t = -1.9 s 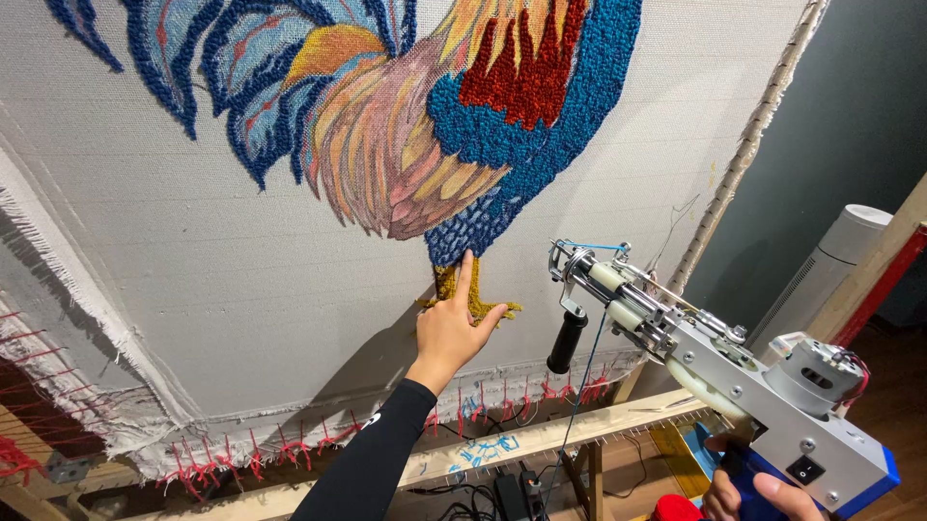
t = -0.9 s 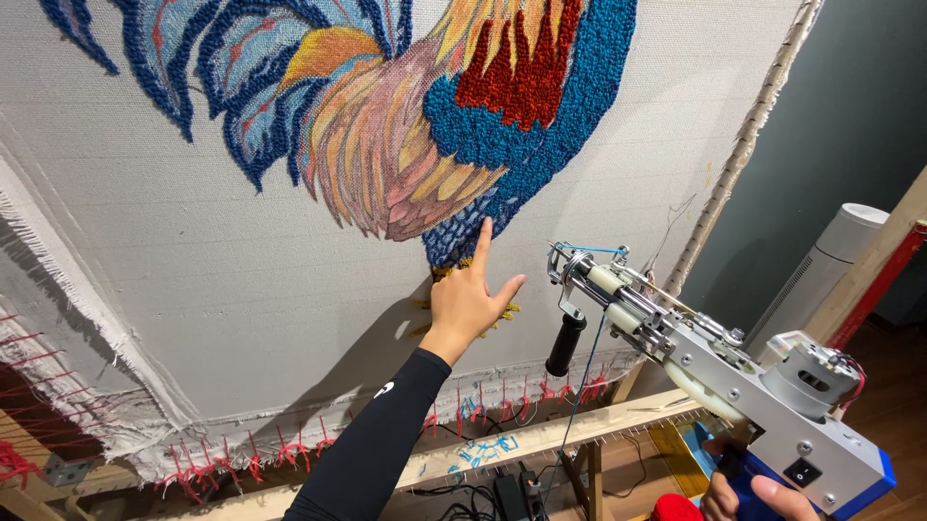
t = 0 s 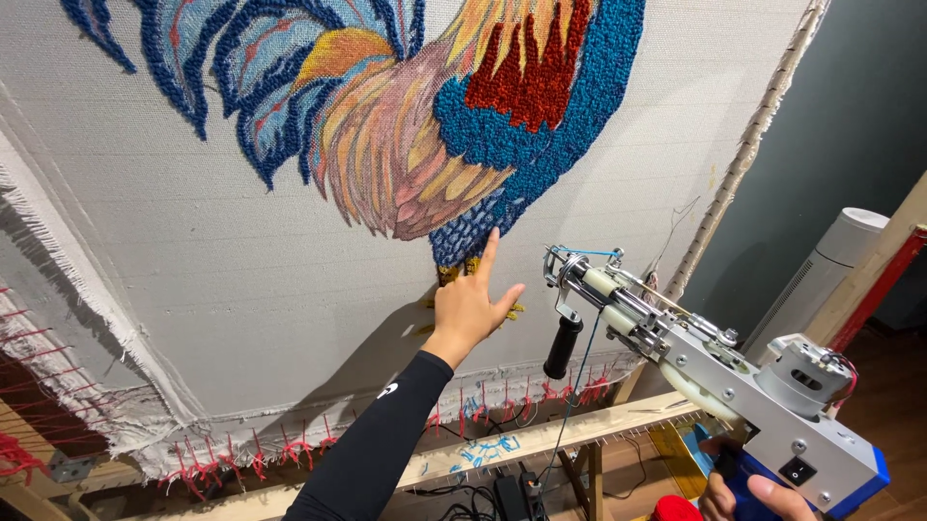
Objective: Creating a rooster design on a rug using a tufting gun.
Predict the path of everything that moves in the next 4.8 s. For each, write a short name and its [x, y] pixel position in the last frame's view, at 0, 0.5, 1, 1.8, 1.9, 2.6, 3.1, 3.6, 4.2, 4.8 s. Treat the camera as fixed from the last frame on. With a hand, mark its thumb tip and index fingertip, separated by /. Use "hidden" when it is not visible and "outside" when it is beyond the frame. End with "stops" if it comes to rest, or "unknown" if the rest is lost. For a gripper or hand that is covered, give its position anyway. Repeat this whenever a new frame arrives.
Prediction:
silver and blue tufting gun: [724, 382] [726, 384] [726, 387] [700, 381] [703, 381] [716, 383] [716, 382] [718, 383] [714, 383] [710, 385]
left hand: [523, 287]/[491, 228] [502, 315]/[467, 260] [513, 295]/[481, 238] [492, 310]/[462, 255] [492, 313]/[464, 258] [493, 318]/[463, 263] [495, 315]/[462, 259] [502, 294]/[467, 236] [492, 303]/[459, 248] [486, 313]/[455, 258]
right hand: [764, 484]/[706, 443] [767, 480]/[710, 441] [760, 484]/[708, 444] [744, 477]/[691, 442] [756, 464]/[692, 442] [758, 485]/[710, 446] [759, 482]/[706, 441] [762, 486]/[705, 446] [762, 475]/[699, 441] [765, 469]/[696, 446]

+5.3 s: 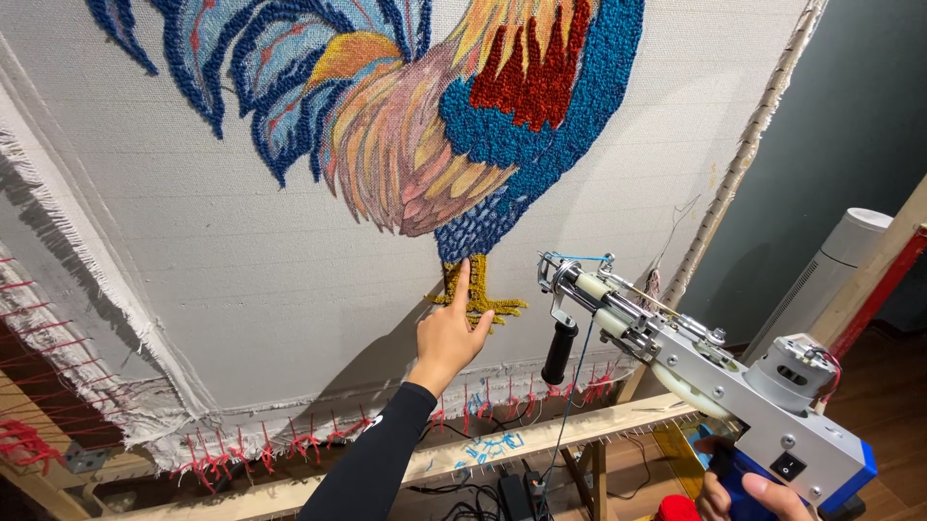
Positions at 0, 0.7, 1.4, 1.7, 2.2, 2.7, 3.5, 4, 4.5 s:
silver and blue tufting gun: [713, 381] [714, 382] [637, 356] [626, 352] [604, 343] [594, 338] [555, 327] [570, 329] [616, 350]
left hand: [490, 315]/[462, 261] [491, 318]/[463, 262] [543, 337]/[540, 330] [530, 329]/[533, 338] [515, 325]/[523, 331] [511, 316]/[510, 324] [488, 299]/[482, 310] [501, 302]/[500, 303] [531, 321]/[525, 330]
right hand: [763, 471]/[702, 442] [758, 479]/[702, 441] [665, 440]/[643, 415] [652, 427]/[642, 390] [625, 412]/[597, 402] [612, 404]/[601, 391] [537, 386]/[540, 390] [560, 389]/[565, 397] [625, 424]/[622, 412]

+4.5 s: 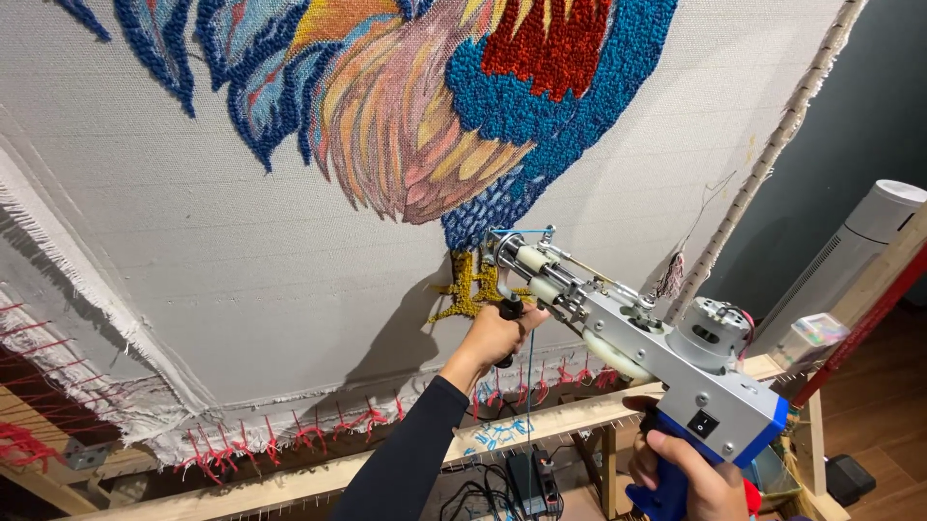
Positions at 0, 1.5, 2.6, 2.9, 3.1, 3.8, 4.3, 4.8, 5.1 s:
silver and blue tufting gun: [643, 347] [587, 326] [632, 347] [648, 349] [643, 348] [624, 338] [596, 327] [609, 325] [637, 343]
left hand: [546, 313]/[539, 322] [510, 299]/[505, 295] [541, 313]/[535, 310] [554, 314]/[542, 327] [550, 320]/[544, 327] [538, 315]/[531, 324] [524, 292]/[511, 308] [526, 297]/[524, 298] [543, 317]/[539, 324]
right hand: [657, 433]/[650, 417] [584, 403]/[574, 391] [648, 435]/[649, 415] [665, 442]/[646, 410] [664, 437]/[652, 413] [635, 424]/[633, 414] [595, 405]/[583, 394] [611, 406]/[598, 390] [655, 436]/[647, 414]

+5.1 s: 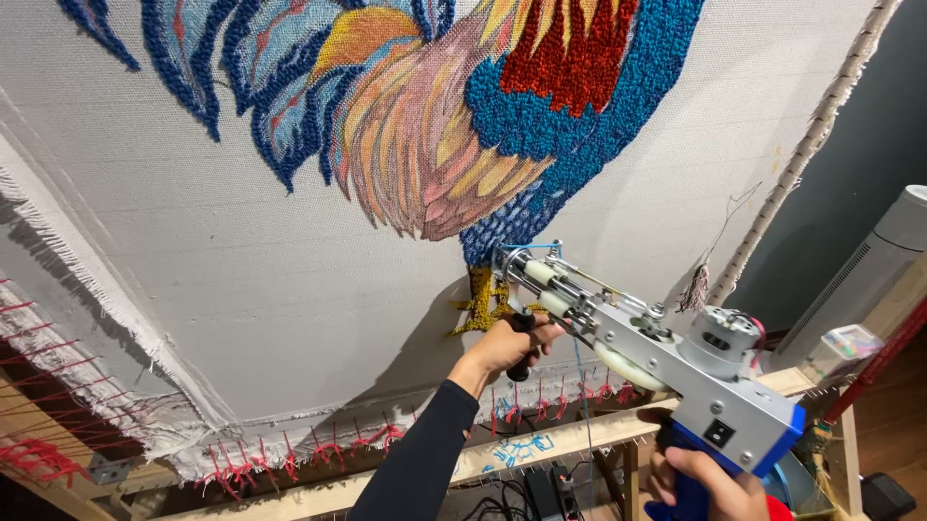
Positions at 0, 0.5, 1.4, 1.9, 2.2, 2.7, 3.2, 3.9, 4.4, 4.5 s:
silver and blue tufting gun: [656, 357] [678, 366] [701, 361] [687, 370] [671, 369] [662, 366] [657, 360] [611, 347] stops
left hand: [559, 331]/[555, 337] [572, 331]/[567, 338] [482, 256]/[495, 260] [514, 295]/[517, 307] [544, 333]/[549, 315] [565, 344]/[561, 349] [563, 345]/[558, 347] [536, 316]/[528, 318] [532, 311]/[526, 312] [536, 309]/[531, 310]
right hand: [677, 454]/[667, 431] [699, 466]/[689, 433] [727, 469]/[717, 408] [714, 472]/[699, 433] [700, 467]/[684, 426] [687, 460]/[666, 430] [683, 453]/[670, 429] [611, 434]/[602, 418] [606, 428]/[595, 411] [607, 425]/[596, 409]

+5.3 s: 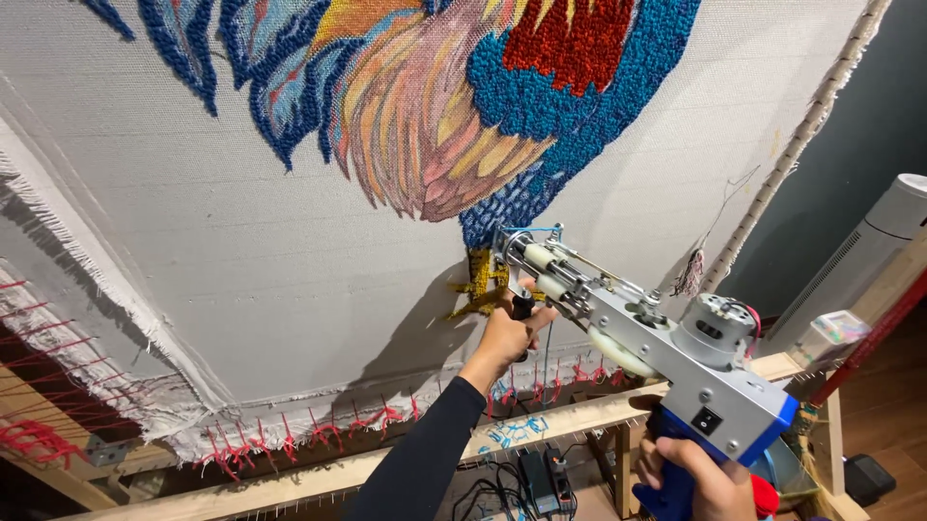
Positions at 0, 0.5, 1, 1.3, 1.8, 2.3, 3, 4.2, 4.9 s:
silver and blue tufting gun: [649, 344] [679, 353] [681, 353] [674, 357] [658, 356] [656, 353] [616, 332] [629, 331] [707, 350]
left hand: [554, 309]/[539, 289] [576, 317]/[566, 323] [496, 243]/[484, 244] [509, 279]/[503, 279] [562, 346]/[557, 333] [562, 344]/[557, 337] [535, 310]/[526, 317] [544, 306]/[537, 294] [548, 288]/[562, 286]
right hand: [668, 443]/[664, 421] [700, 458]/[680, 422] [703, 458]/[692, 426] [696, 462]/[686, 431] [679, 457]/[671, 432] [678, 453]/[670, 424] [615, 419]/[613, 410] [634, 424]/[630, 412] [726, 463]/[708, 441]

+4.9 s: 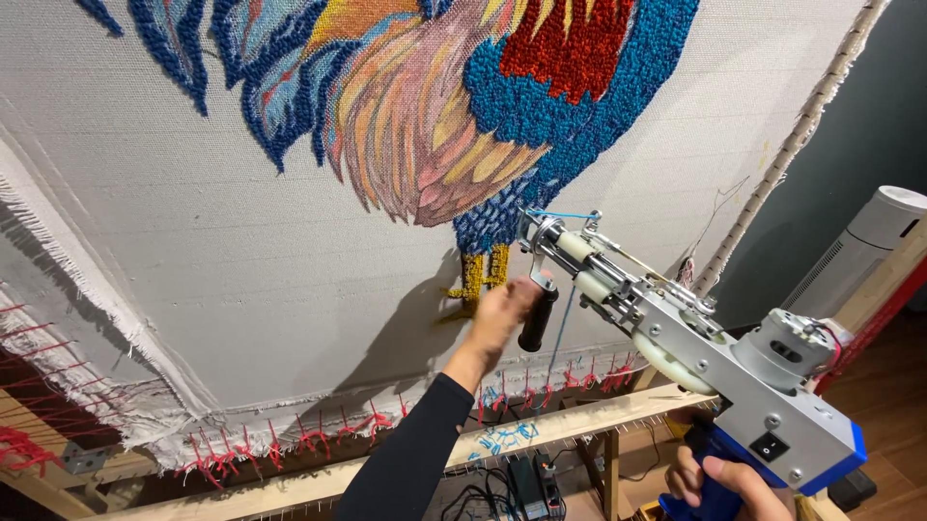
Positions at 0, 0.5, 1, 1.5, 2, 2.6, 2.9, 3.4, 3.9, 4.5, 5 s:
silver and blue tufting gun: [692, 352] [689, 359] [661, 369] [649, 366] [645, 365] [639, 364] [636, 363] [636, 363] [633, 361] [594, 335] [591, 328]
left hand: [538, 290]/[552, 288] [514, 283]/[523, 286] [553, 339]/[551, 330] [543, 335]/[547, 340] [541, 342]/[540, 354] [536, 338]/[536, 345] [534, 338]/[534, 347] [535, 336]/[533, 345] [534, 333]/[533, 340] [512, 301]/[513, 306] [510, 293]/[514, 295]
right hand: [711, 462]/[694, 440] [712, 468]/[689, 457] [686, 472]/[661, 430] [675, 465]/[659, 428] [668, 460]/[655, 424] [659, 457]/[649, 426] [656, 456]/[649, 424] [657, 457]/[651, 422] [651, 455]/[641, 425] [592, 412]/[594, 413] [586, 401]/[576, 397]

